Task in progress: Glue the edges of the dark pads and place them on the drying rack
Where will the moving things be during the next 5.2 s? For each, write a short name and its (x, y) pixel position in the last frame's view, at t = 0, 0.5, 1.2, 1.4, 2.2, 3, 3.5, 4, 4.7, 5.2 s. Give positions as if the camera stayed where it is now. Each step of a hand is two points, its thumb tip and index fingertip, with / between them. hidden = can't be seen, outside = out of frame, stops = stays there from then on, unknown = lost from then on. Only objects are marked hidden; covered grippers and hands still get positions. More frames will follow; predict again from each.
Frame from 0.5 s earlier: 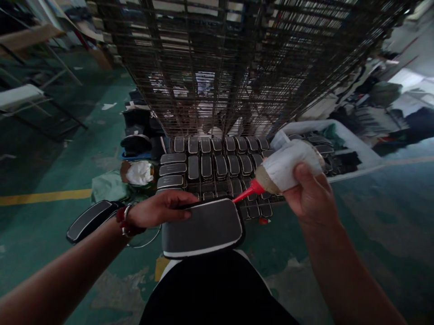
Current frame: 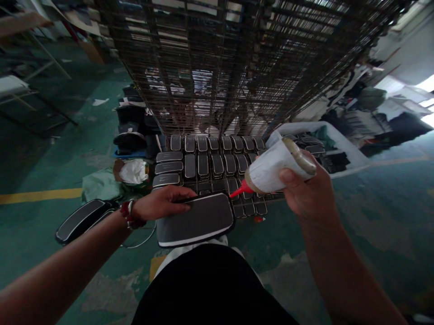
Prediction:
glue bottle with red nozzle: (280, 166) (279, 169) (279, 166) (277, 169) (280, 180) (276, 166) (276, 170) (273, 171) (261, 183) (253, 185)
dark pad with white edge: (195, 219) (194, 221) (196, 226) (197, 225) (195, 214) (196, 206) (200, 201) (201, 202) (197, 202) (194, 194)
left hand: (192, 213)/(200, 208) (188, 214)/(198, 208) (184, 215)/(195, 210) (183, 214)/(193, 208) (180, 205)/(189, 197) (183, 200)/(187, 192) (189, 195)/(191, 189) (194, 192)/(194, 186) (194, 186)/(193, 180) (190, 178)/(189, 175)

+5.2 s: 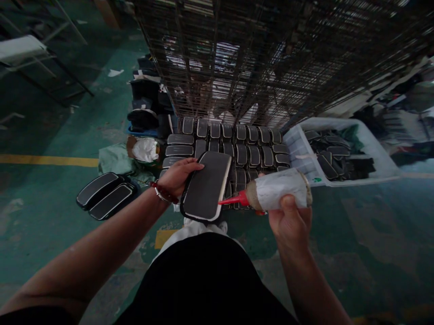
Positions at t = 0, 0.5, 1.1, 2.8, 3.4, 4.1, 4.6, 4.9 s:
glue bottle with red nozzle: (278, 190) (280, 188) (293, 191) (375, 200) (248, 197) (250, 197) (287, 183) (336, 173)
dark pad with white edge: (206, 186) (203, 176) (211, 176) (202, 161) (233, 169) (220, 184) (208, 187) (211, 202)
left hand: (204, 169)/(203, 165) (194, 163)/(198, 157) (193, 173)/(195, 165) (195, 170)/(190, 170) (230, 177)/(238, 179) (187, 180)/(191, 179) (198, 194)/(208, 177) (194, 210)/(210, 191)
right hand: (285, 194)/(283, 177) (289, 190)/(290, 171) (302, 195)/(307, 176) (425, 213)/(384, 193) (261, 195)/(255, 188) (260, 187)/(250, 182) (300, 176)/(288, 169) (361, 175)/(346, 165)

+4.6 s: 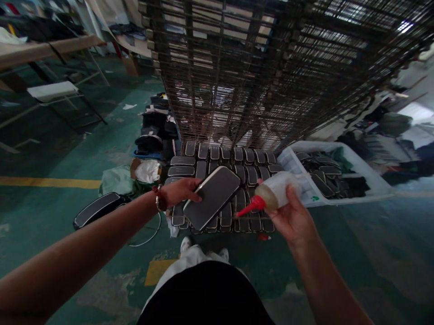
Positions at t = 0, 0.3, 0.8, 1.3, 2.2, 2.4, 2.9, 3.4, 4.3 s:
glue bottle with red nozzle: (278, 191) (309, 178) (303, 183) (301, 191) (290, 201) (288, 204) (282, 214) (275, 225) (280, 175)
dark pad with white edge: (212, 198) (215, 209) (213, 211) (214, 212) (214, 217) (214, 216) (211, 212) (208, 205) (212, 206)
left hand: (202, 203)/(211, 189) (199, 216)/(213, 199) (194, 217)/(212, 198) (200, 219)/(212, 204) (206, 214)/(217, 201) (208, 211)/(218, 199) (208, 202)/(218, 194) (204, 194)/(215, 186) (208, 203)/(216, 193)
right hand: (286, 184)/(278, 180) (324, 177)/(316, 173) (315, 183)/(307, 177) (313, 187)/(308, 181) (301, 200)/(295, 195) (296, 205)/(291, 197) (289, 222)/(294, 197) (282, 243)/(283, 205) (286, 173)/(286, 168)

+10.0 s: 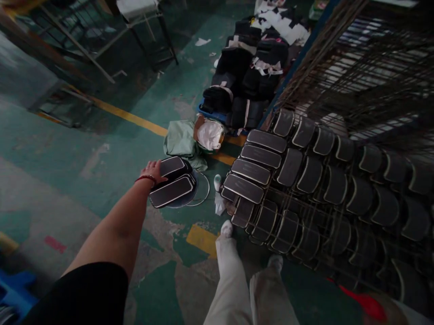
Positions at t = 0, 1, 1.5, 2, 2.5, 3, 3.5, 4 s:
dark pad with white edge: (166, 167) (291, 243) outside hidden hidden hidden hidden hidden

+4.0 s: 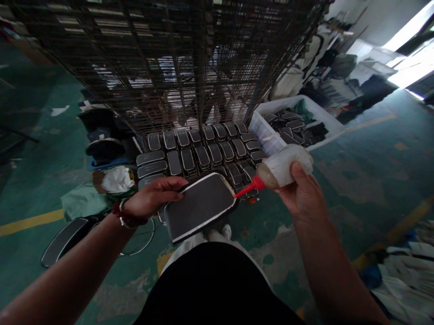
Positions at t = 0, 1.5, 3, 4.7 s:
glue bottle with red nozzle: (283, 167) (263, 183) (259, 182) (228, 193)
dark pad with white edge: (200, 206) (198, 200) (196, 176) (211, 167)
left hand: (187, 198)/(191, 192) (193, 184)/(192, 179) (178, 178)/(177, 169) (207, 177)/(206, 177)
right hand: (295, 162)/(284, 161) (270, 182)/(265, 170) (264, 184)/(268, 165) (237, 189)/(232, 183)

